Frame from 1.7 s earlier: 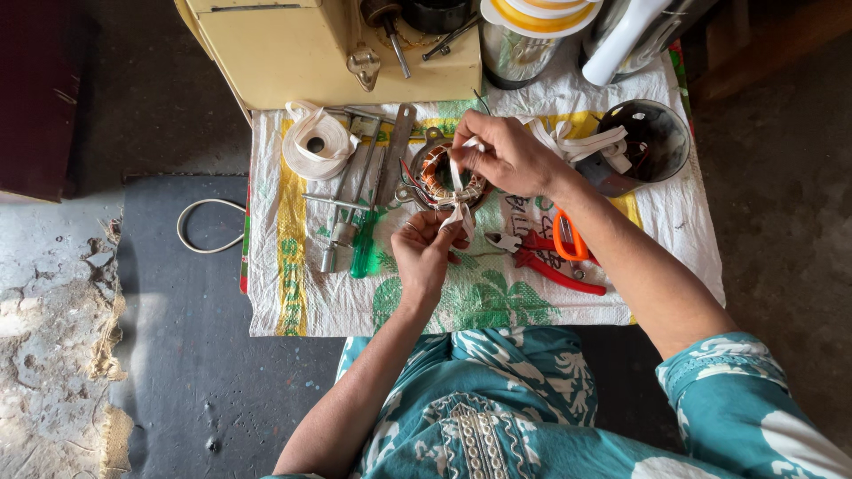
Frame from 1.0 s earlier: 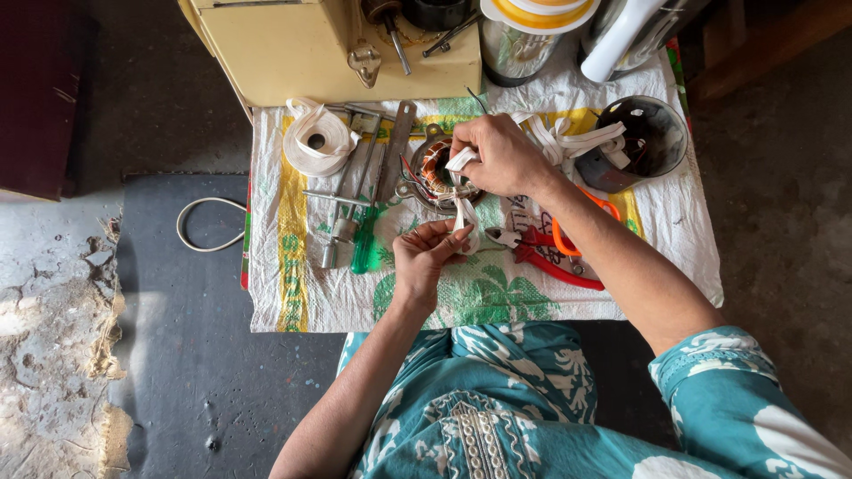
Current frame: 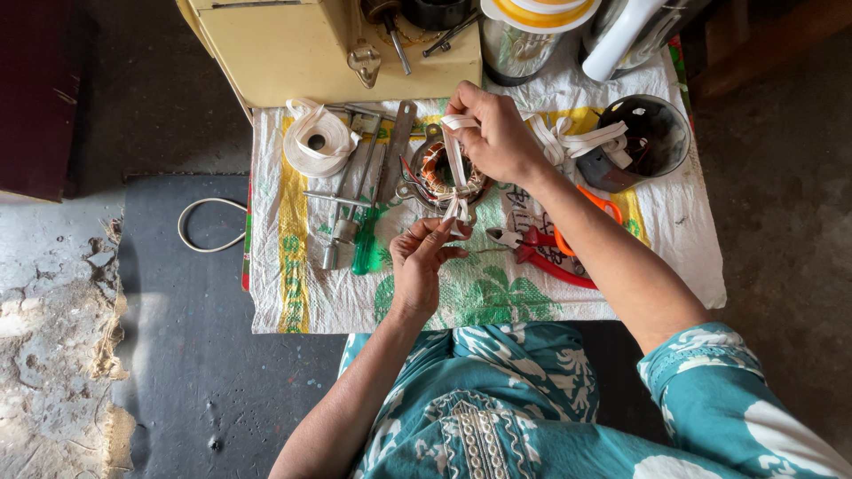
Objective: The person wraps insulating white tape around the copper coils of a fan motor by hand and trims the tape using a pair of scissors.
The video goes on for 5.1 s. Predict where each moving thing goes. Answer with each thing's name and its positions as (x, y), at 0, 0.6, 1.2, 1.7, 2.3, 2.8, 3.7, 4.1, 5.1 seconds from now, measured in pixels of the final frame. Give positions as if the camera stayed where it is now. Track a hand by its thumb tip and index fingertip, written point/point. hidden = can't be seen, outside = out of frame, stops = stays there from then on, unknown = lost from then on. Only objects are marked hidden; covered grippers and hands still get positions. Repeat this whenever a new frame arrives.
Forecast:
white tape strip: (455, 166) (458, 202) (459, 206) (457, 204) (458, 204) (455, 208) (454, 157) (451, 152) (443, 154)
left hand: (444, 225)/(456, 227) (448, 227)/(457, 228) (456, 228)/(462, 227) (456, 228)/(461, 225) (457, 226)/(462, 224) (458, 230)/(462, 226) (436, 221)/(437, 209) (454, 171)/(444, 166) (460, 181)/(449, 170)
right hand: (448, 123)/(452, 124) (452, 177)/(439, 171) (464, 167)/(448, 176) (455, 174)/(448, 180) (466, 178)/(453, 173) (458, 162)/(454, 167) (446, 127)/(449, 126) (446, 130)/(442, 121) (461, 212)/(466, 213)

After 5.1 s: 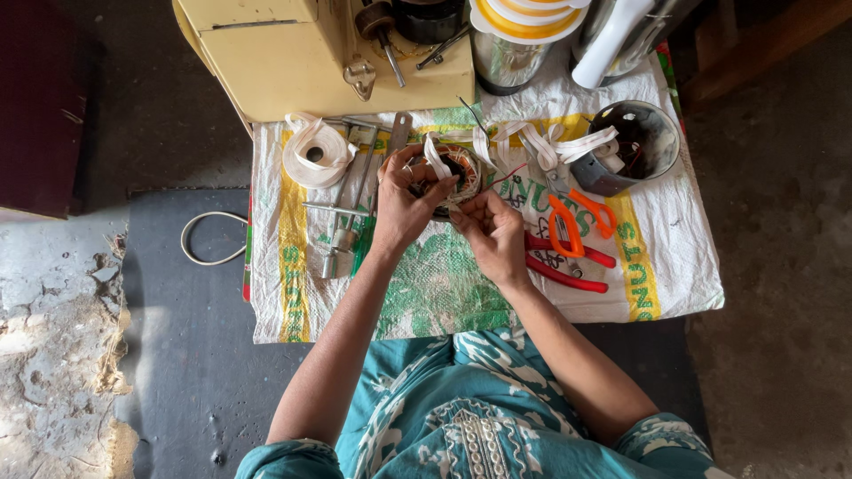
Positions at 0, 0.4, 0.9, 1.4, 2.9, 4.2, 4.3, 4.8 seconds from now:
white tape strip: (437, 160) (438, 157) (454, 179) (447, 161) (455, 156) (453, 158) stops
left hand: (455, 185)/(443, 175) (452, 176)/(442, 171) (459, 162)/(443, 156) (447, 173)/(443, 159) (452, 188)/(445, 184) (455, 189)/(429, 148) (465, 212)/(427, 152) (451, 206)/(437, 184)
right hand: (456, 216)/(461, 217) (458, 217)/(463, 221) (460, 214)/(466, 220) (452, 193)/(459, 182) (456, 185)/(459, 177) (446, 187)/(443, 168) (454, 189)/(441, 172) (444, 184)/(440, 166)

